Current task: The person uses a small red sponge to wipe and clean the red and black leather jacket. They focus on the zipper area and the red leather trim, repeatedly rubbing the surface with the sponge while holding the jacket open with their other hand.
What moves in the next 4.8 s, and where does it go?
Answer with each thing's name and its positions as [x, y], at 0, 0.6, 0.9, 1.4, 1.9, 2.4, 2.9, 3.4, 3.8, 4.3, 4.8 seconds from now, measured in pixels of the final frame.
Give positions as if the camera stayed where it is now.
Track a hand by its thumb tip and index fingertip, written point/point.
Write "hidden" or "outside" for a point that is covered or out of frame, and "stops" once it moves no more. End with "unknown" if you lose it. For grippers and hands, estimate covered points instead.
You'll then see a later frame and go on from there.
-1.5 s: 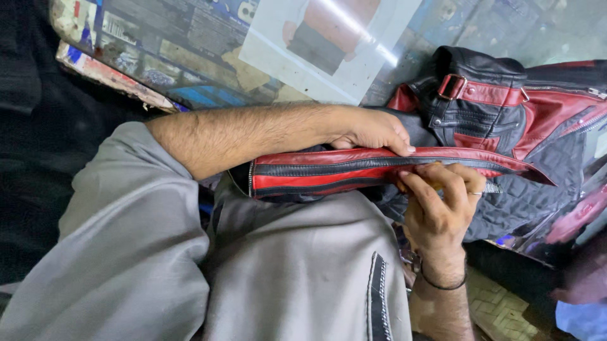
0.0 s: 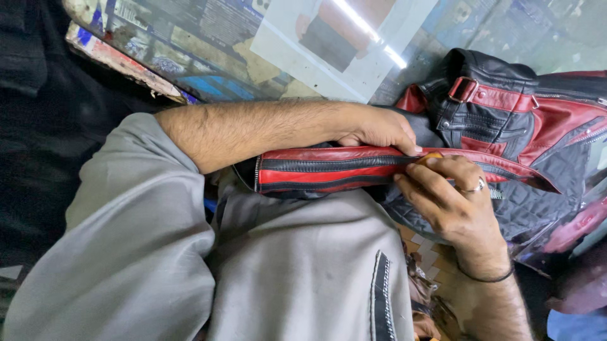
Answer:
red and black leather jacket: [465, 150] [479, 163] [501, 170] [494, 171] [493, 169] [479, 171] [492, 176] [481, 173] [476, 173] [480, 175] [487, 178]
red-stained yellow sponge: [429, 159] [545, 237] [512, 234] [460, 218] [454, 210] [452, 211] [454, 215] [455, 212] [457, 209] [456, 211] [418, 218]
left hand: [418, 153]/[408, 160] [416, 153]/[405, 163] [414, 142]/[405, 149] [425, 155]/[431, 141] [421, 154]/[421, 155] [400, 157]/[415, 157] [390, 159]/[430, 162] [374, 154]/[426, 144] [376, 151]/[407, 154] [390, 156]/[413, 148] [452, 173]/[442, 166]
right hand: [415, 198]/[400, 176] [528, 235]/[571, 241] [513, 256]/[527, 234] [465, 231]/[474, 211] [458, 222]/[465, 204] [457, 225]/[462, 204] [458, 229]/[462, 212] [457, 226]/[464, 209] [459, 224]/[464, 206] [458, 225]/[457, 203] [409, 204]/[438, 216]

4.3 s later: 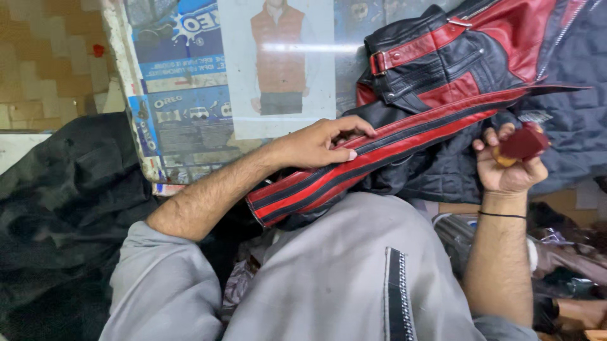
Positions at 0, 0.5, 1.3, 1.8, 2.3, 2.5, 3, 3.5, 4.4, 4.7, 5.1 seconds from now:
red and black leather jacket: [451, 112] [467, 107] [473, 98] [477, 94] [493, 85] [492, 81] [489, 84] [487, 89] [475, 96] [473, 94] [469, 95]
red-stained yellow sponge: [521, 145] [443, 186] [449, 161] [442, 171] [455, 156] [450, 159] [461, 155] [485, 141] [491, 142] [487, 141] [462, 148]
left hand: [352, 157]/[372, 136] [419, 131]/[419, 128] [405, 110]/[401, 116] [405, 111]/[400, 117] [405, 106]/[400, 109] [406, 106]/[402, 109] [409, 107]/[405, 111] [409, 112]/[402, 116] [411, 112]/[407, 119] [410, 110]/[408, 118] [406, 109]/[404, 116]
right hand: [535, 158]/[516, 136] [430, 177]/[452, 173] [438, 153]/[457, 155] [431, 168]/[453, 164] [437, 155]/[468, 149] [438, 157]/[464, 155] [443, 157]/[474, 146] [468, 148]/[512, 134] [472, 140]/[500, 136] [466, 140]/[499, 139] [448, 137]/[477, 146]

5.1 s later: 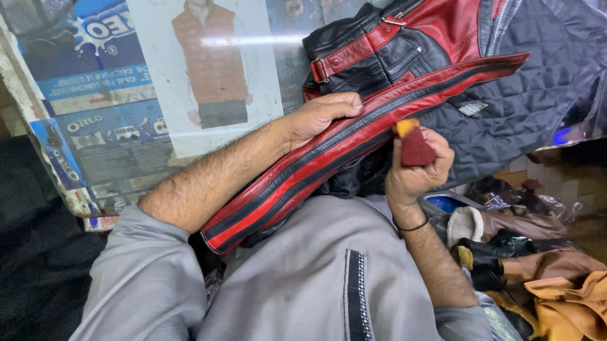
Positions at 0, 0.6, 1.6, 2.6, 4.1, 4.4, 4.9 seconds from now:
red and black leather jacket: [417, 93] [416, 93] [410, 94] [411, 93] [380, 105] [381, 104] [383, 99]
red-stained yellow sponge: [414, 144] [408, 143] [366, 167] [430, 130] [330, 186] [317, 196] [320, 194]
left hand: [359, 108]/[357, 115] [360, 108]/[356, 116] [359, 107]/[356, 114] [358, 107]/[356, 114] [330, 129]/[343, 142] stops
right hand: [400, 134]/[427, 141] [396, 134]/[422, 143] [367, 155]/[386, 163] [416, 126]/[440, 131] [331, 183]/[342, 186] [322, 190]/[329, 195] [326, 190]/[332, 193]

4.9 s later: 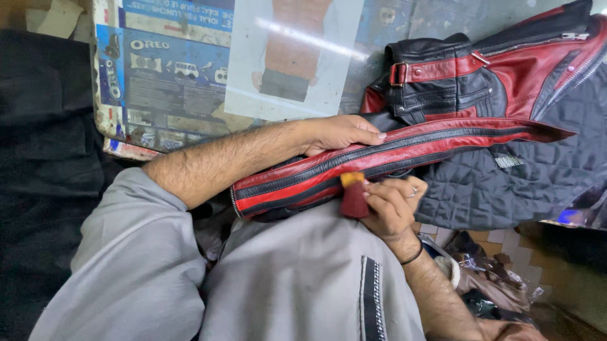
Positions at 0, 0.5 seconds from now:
red-stained yellow sponge: [354, 195] [388, 188]
right hand: [359, 193]/[369, 198] [392, 183]/[404, 194]

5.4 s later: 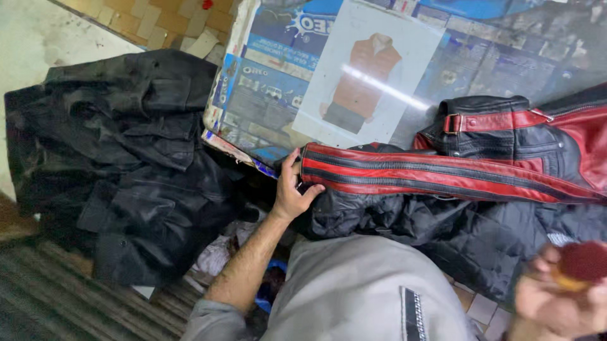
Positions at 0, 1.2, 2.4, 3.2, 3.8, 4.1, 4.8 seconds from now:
red and black leather jacket: [479, 175] [495, 179] [510, 174] [502, 185] [500, 192] [491, 190] [486, 184]
left hand: [324, 188]/[297, 150] [389, 176]/[381, 172] [382, 198]/[393, 164] [380, 196]/[381, 169] [395, 182]/[390, 170] [402, 178]/[392, 175] [393, 183]/[394, 190]

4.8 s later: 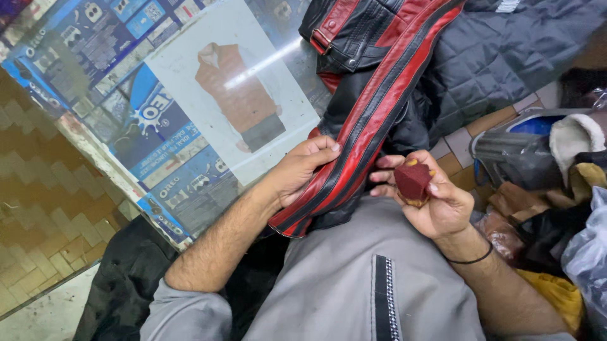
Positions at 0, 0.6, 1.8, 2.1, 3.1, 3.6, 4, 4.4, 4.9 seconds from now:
red and black leather jacket: [413, 57] [407, 64] [396, 81] [396, 79] [402, 80] [405, 78] [399, 77] [404, 80] [401, 84]
red-stained yellow sponge: [413, 182] [403, 171] [380, 173] [372, 190] [375, 182] [379, 178] [394, 189] [368, 185] [346, 200]
left hand: [336, 147]/[343, 151] [342, 147]/[345, 154] [342, 154]/[346, 160] [340, 153]/[344, 159] [346, 151]/[351, 157] [344, 151]/[349, 157] [325, 165]/[327, 139] [320, 163]/[323, 134] [319, 163]/[326, 137]
right hand: [436, 187]/[412, 162] [414, 181]/[407, 148] [366, 171]/[376, 160] [367, 188]/[367, 177] [368, 180]/[369, 170] [371, 178]/[374, 167] [385, 191]/[394, 173] [360, 188]/[371, 173] [341, 194]/[344, 190]

